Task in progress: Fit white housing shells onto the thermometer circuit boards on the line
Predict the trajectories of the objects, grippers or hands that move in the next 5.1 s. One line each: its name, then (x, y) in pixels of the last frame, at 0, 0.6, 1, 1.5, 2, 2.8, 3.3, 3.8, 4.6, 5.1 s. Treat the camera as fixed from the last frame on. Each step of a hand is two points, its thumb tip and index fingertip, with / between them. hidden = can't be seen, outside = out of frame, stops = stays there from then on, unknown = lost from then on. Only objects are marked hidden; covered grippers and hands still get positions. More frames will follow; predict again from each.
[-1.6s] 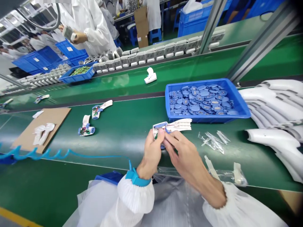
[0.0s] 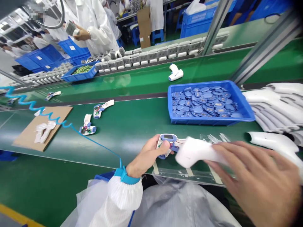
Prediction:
thermometer body with circuit board: (169, 144) (185, 146) (183, 149) (184, 151) (183, 152) (190, 155) (185, 159) (190, 160) (166, 139) (162, 134)
white housing shell: (199, 152) (181, 147) (177, 152) (177, 154) (177, 156) (183, 161) (182, 166) (186, 160) (166, 141) (161, 133)
left hand: (171, 140)/(175, 139) (182, 157)/(174, 137) (179, 159)/(175, 142) (183, 163)/(177, 147) (187, 167)/(175, 149) (183, 172)/(178, 149) (196, 175)/(185, 159) (195, 167)/(191, 157) (159, 142)/(160, 137) (165, 126)/(164, 129)
right hand: (213, 159)/(213, 149) (183, 156)/(179, 146) (181, 159)/(177, 154) (181, 162)/(175, 149) (180, 160)/(173, 148) (183, 168)/(177, 155) (175, 144)/(187, 163) (186, 133)/(191, 154) (182, 104)/(181, 103) (183, 107)/(178, 102)

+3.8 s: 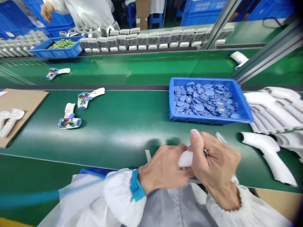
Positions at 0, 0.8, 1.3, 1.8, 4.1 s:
thermometer body with circuit board: (187, 158) (166, 136) (166, 127) (187, 125) (186, 66)
white housing shell: (186, 160) (167, 139) (166, 127) (185, 127) (187, 65)
thermometer body with circuit board: (57, 73) (57, 73) (57, 73) (57, 73) (106, 61)
blue oval plastic cover: hidden hidden (194, 105) (191, 119) hidden
left hand: (196, 168)/(190, 155) (157, 139)/(157, 134) (168, 123)/(165, 126) (183, 131)/(182, 120) (104, 72)/(100, 73)
right hand: (195, 133)/(197, 156) (182, 99)/(181, 97) (190, 102)/(183, 95) (187, 122)/(184, 117) (185, 136)/(177, 130)

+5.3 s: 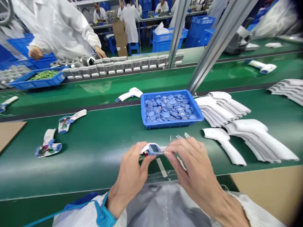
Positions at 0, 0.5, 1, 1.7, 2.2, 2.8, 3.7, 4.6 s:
thermometer body with circuit board: (153, 150) (143, 144) (138, 148) (138, 154) (140, 154) (143, 154) (129, 150) (131, 143)
white housing shell: (223, 140) hidden hidden (143, 157) (145, 155) (147, 154) (132, 152) (133, 143)
blue oval plastic cover: hidden hidden hidden hidden hidden hidden (149, 105) (143, 133)
left hand: (151, 152)/(151, 148) (147, 143)/(147, 141) (145, 144)/(149, 143) (158, 161)/(153, 149) (155, 163)/(158, 155) (156, 156)/(155, 149) (128, 154)/(128, 146) (139, 144)/(142, 140)

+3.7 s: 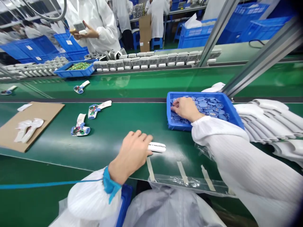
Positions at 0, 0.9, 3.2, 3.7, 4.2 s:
thermometer body with circuit board: (154, 147) (158, 140) (170, 87) stops
white housing shell: (155, 149) (158, 140) (170, 87) stops
thermometer body with circuit board: (81, 87) (81, 87) (112, 80) (170, 161) (202, 170)
blue oval plastic cover: (174, 105) (171, 133) hidden hidden hidden
left hand: (149, 150)/(149, 142) (167, 143)/(167, 139) (110, 85)/(107, 86) (170, 158)/(162, 147) (180, 161)/(177, 157)
right hand: (170, 106)/(174, 108) (169, 137)/(166, 130) (173, 141)/(168, 138) (179, 166)/(173, 171) (186, 154)/(184, 160)

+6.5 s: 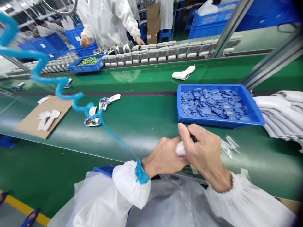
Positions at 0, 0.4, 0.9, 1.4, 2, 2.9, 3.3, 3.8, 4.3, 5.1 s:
thermometer body with circuit board: (182, 148) (181, 150) (185, 151) (186, 156) (180, 141) (184, 131) (185, 125) (190, 144) (182, 140) (154, 136)
white housing shell: (180, 149) (181, 153) (182, 151) (185, 155) (180, 143) (180, 135) (181, 126) (189, 146) (181, 140) (154, 135)
blue oval plastic cover: hidden hidden hidden hidden (203, 102) (184, 117) (190, 123) hidden hidden hidden
left hand: (190, 157)/(189, 151) (189, 159)/(184, 150) (188, 156)/(180, 148) (188, 159)/(185, 148) (169, 147)/(172, 137) (182, 122)/(181, 132) (183, 132)/(181, 128) (185, 141)/(179, 140) (174, 134)/(170, 138) (150, 122)/(145, 130)
right hand: (180, 126)/(191, 145) (182, 125)/(190, 146) (187, 122)/(190, 145) (183, 125)/(192, 147) (205, 104)/(200, 104) (188, 119)/(183, 118) (194, 124)/(191, 111) (191, 143)/(186, 138) (183, 140)/(181, 154) unknown

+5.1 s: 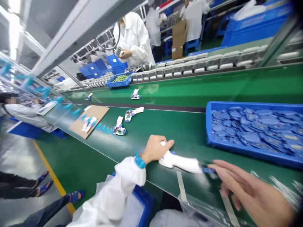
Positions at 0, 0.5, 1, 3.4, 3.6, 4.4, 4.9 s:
thermometer body with circuit board: (178, 162) (161, 86) stops
white housing shell: (178, 161) (161, 85) stops
thermometer body with circuit board: (135, 95) (140, 90) (154, 95) (239, 178) (239, 181) (219, 181) (208, 181)
white housing shell: hidden hidden hidden hidden (265, 195) (224, 183) (204, 176)
left hand: (173, 140)/(166, 148) (149, 87)/(146, 89) (157, 97)/(154, 97) (230, 181)/(217, 166) (229, 175)/(221, 169) (215, 194)/(221, 194) (218, 188)/(205, 181)

